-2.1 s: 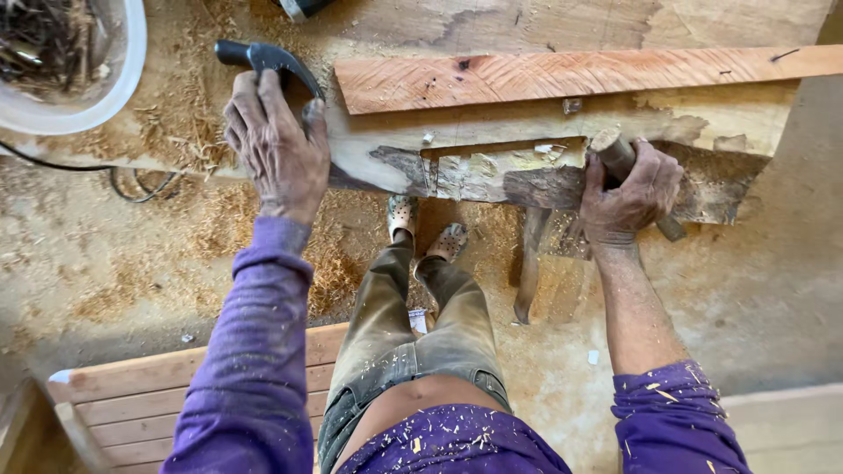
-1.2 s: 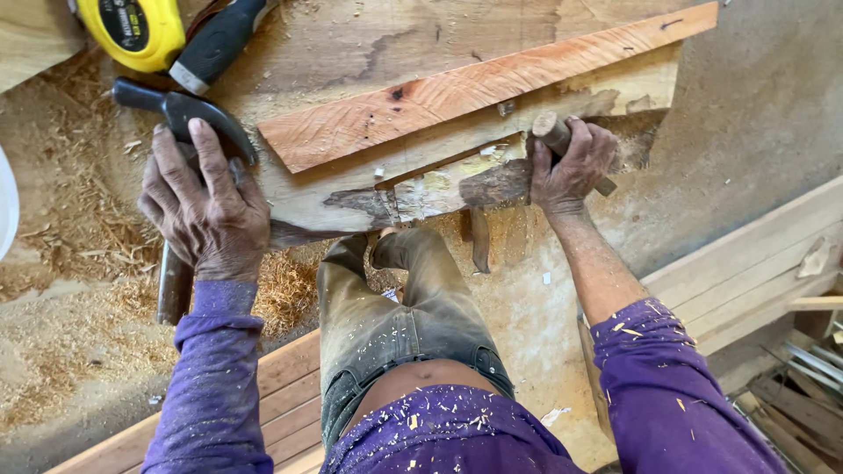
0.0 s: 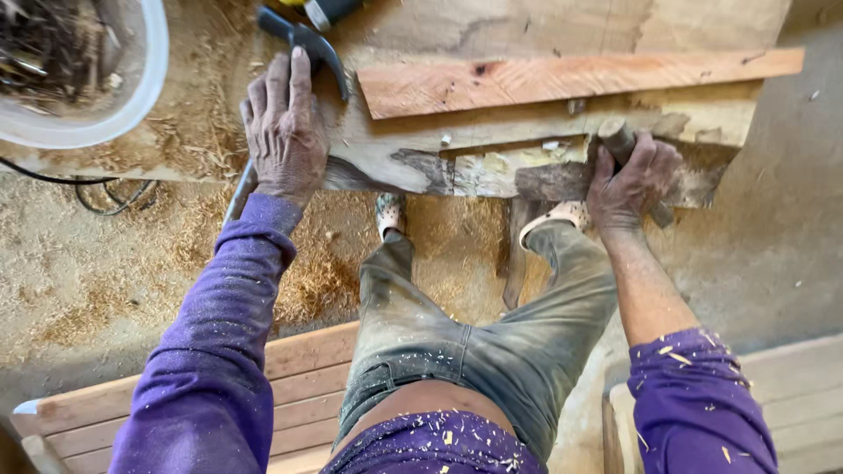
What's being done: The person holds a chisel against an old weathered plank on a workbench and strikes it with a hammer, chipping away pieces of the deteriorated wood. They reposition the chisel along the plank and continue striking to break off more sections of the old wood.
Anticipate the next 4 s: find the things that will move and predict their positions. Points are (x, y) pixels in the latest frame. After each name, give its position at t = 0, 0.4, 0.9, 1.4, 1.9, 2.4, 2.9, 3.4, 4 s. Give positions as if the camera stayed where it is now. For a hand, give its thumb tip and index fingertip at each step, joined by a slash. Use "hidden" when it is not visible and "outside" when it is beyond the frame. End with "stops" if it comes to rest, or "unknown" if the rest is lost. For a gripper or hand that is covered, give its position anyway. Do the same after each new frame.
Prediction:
claw hammer with wooden handle: (279, 105) (279, 105) (279, 105) (279, 105) (279, 105) (301, 122) (411, 188) (392, 194) (585, 110)
wood-handled chisel: (637, 174) (637, 168) (527, 171) (530, 172) (521, 163) (496, 159) (521, 152) (511, 147) (500, 141)
left hand: (314, 102)/(292, 50) (319, 101)/(277, 74) (314, 110)/(275, 75) (329, 114)/(284, 75) (326, 115)/(297, 86) (323, 114)/(293, 98) (439, 211)/(385, 198) (400, 164)/(387, 158) (446, 174)/(424, 155)
right hand: (597, 147)/(640, 133) (627, 178)/(654, 146) (521, 162)/(537, 142) (524, 164)/(529, 145) (503, 156)/(513, 138) (459, 158)/(469, 147) (486, 149)/(491, 134) (478, 145)/(480, 130) (454, 144)/(464, 135)

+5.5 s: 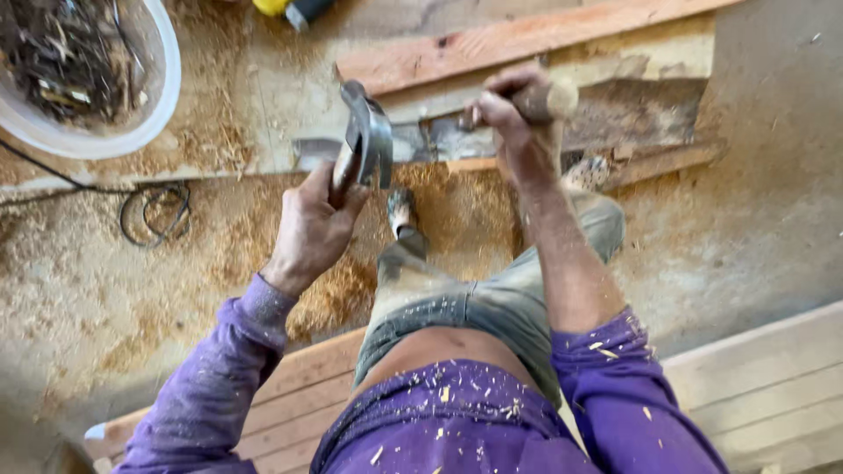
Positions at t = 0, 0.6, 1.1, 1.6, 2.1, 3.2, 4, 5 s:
claw hammer with wooden handle: (350, 161) (340, 185) (362, 196) (363, 177) (377, 97) (389, 153) (357, 170) (395, 143)
wood-handled chisel: (507, 109) (488, 135) (471, 116) (457, 109) (461, 117) (456, 135) (491, 140) (472, 149)
left hand: (362, 192)/(351, 176) (358, 210)/(344, 203) (374, 218)/(356, 219) (376, 199)/(354, 193) (341, 88)/(341, 93) (393, 146)/(387, 137) (373, 203)/(362, 190) (390, 124)/(384, 119)
right hand: (489, 102)/(501, 92) (465, 127)/(478, 116) (446, 93)/(453, 86) (423, 108)/(433, 95) (425, 127)/(433, 99) (434, 129)/(429, 132) (458, 137)/(470, 130) (440, 139)/(444, 127)

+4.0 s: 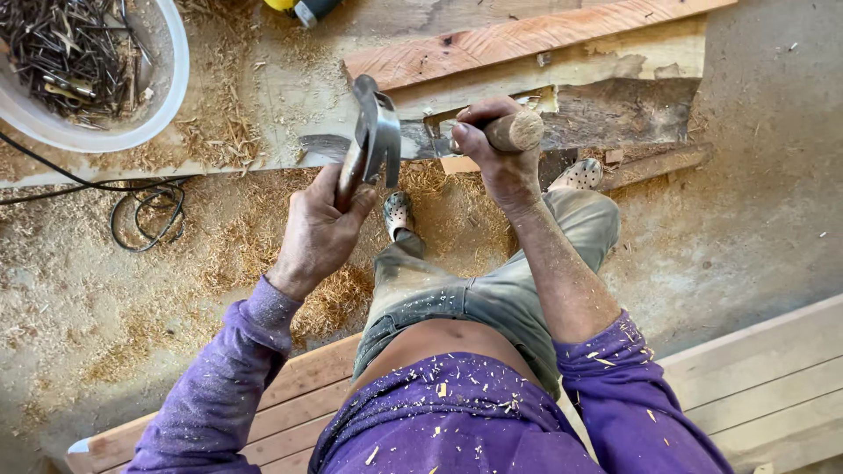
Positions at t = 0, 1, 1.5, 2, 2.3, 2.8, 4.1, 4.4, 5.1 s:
claw hammer with wooden handle: (356, 165) (394, 135) (397, 130) (427, 171) (385, 132) (446, 108) (370, 149) (377, 143) (399, 147)
wood-handled chisel: (487, 134) (468, 145) (461, 144) (483, 141) (498, 138) (486, 148) (479, 131) (485, 124) (462, 133)
left hand: (372, 196)/(361, 184) (390, 117)/(385, 112) (387, 126)/(372, 127) (402, 170)/(396, 162) (389, 162)/(372, 146) (436, 149)/(418, 120) (383, 188)/(368, 173) (391, 180)/(373, 168) (369, 141)/(360, 144)
right hand: (455, 131)/(467, 125) (437, 135)/(441, 124) (428, 150)/(429, 140) (474, 162)/(478, 140) (471, 137)/(478, 130) (450, 150)/(459, 138) (445, 130)/(452, 122) (447, 125)/(454, 115) (423, 125)/(427, 106)

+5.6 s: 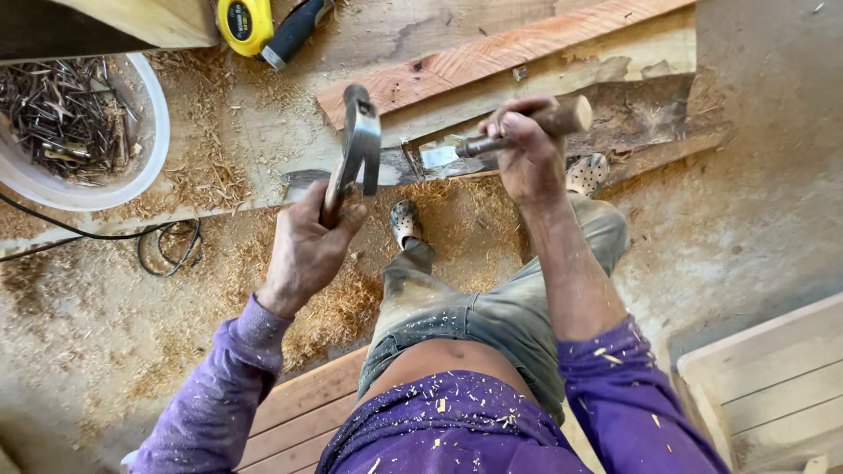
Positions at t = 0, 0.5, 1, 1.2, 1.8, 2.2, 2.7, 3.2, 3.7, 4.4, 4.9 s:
claw hammer with wooden handle: (342, 178) (558, 26) (535, 48) (529, 54) (534, 40) (534, 62) (507, 43) (387, 123) (336, 212) (302, 166) (370, 183)
wood-handled chisel: (507, 136) (494, 133) (480, 137) (447, 146) (492, 135) (508, 131) (482, 132) (509, 167) (503, 132) (451, 144) (517, 161)
left hand: (364, 208)/(349, 199) (538, 72)/(548, 42) unknown
right hand: (510, 120)/(519, 108) (495, 122)/(492, 108) (486, 120)/(491, 115) (433, 142)/(440, 148) (489, 124)/(500, 112) (491, 122)/(497, 112) (471, 135)/(478, 126) (499, 165)/(508, 154) (496, 124)/(509, 110) (415, 149)/(422, 141) (489, 144)/(496, 145)

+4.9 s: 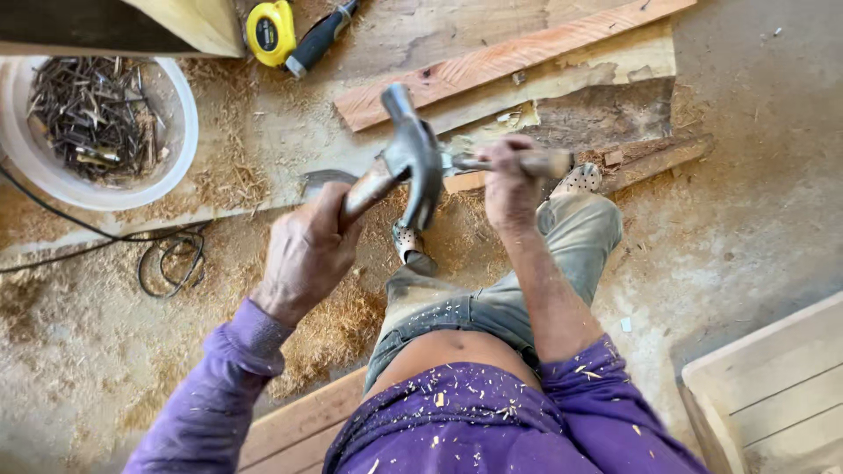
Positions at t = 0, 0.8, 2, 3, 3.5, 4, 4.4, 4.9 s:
claw hammer with wooden handle: (373, 184) (345, 195) (353, 181) (457, 124) (510, 61) (508, 78) (518, 76) (455, 79)
wood-handled chisel: (507, 163) (445, 157) (451, 165) (467, 148) stops
left hand: (355, 215)/(344, 202) (358, 208)/(346, 195) (357, 218)/(346, 203) (422, 167)/(409, 145) (493, 79)/(498, 71) (487, 75)/(475, 70) (497, 93)/(487, 76) (421, 114)/(402, 104)
right hand: (480, 148)/(486, 149) (414, 163)/(418, 154) (422, 164)/(430, 164) (467, 133)/(468, 122) (460, 137)/(466, 129) (467, 133)/(475, 123) (436, 149)/(441, 137) (441, 143)/(448, 137)

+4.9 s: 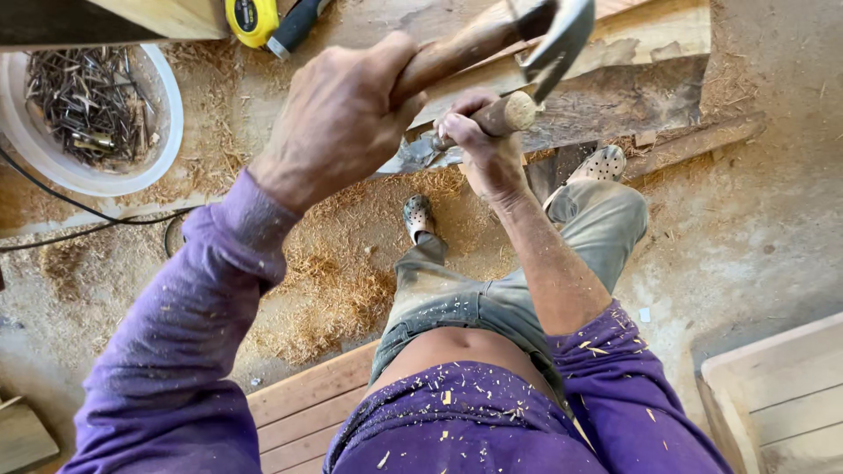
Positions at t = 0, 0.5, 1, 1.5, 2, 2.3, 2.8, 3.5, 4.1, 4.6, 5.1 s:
claw hammer with wooden handle: (441, 59) (350, 105) (351, 164) (313, 157) (304, 161) (304, 161) (304, 161) (304, 161) (304, 161) (306, 158) (292, 153)
wood-handled chisel: (472, 128) (436, 133) (510, 143) (491, 183) (507, 245) (477, 286) (468, 277) (470, 299) (499, 276) (524, 279) (509, 145)
left hand: (421, 91)/(402, 81) (386, 142)/(360, 136) (343, 182)/(328, 178) (341, 186)/(310, 167) (390, 236)/(369, 208) (368, 200)/(341, 177) (349, 169)/(322, 145) (352, 165)/(326, 142) (326, 155)/(304, 146) (305, 161)/(275, 167) (290, 170)/(253, 170)
right hand: (450, 121)/(457, 114) (404, 138)/(416, 136) (505, 126)/(508, 120) (467, 193)/(449, 139) (477, 255)/(479, 241) (450, 292)/(452, 276) (443, 298)/(436, 271) (445, 315)/(422, 286) (458, 294)/(453, 264) (507, 286)/(511, 265) (509, 138)/(513, 127)

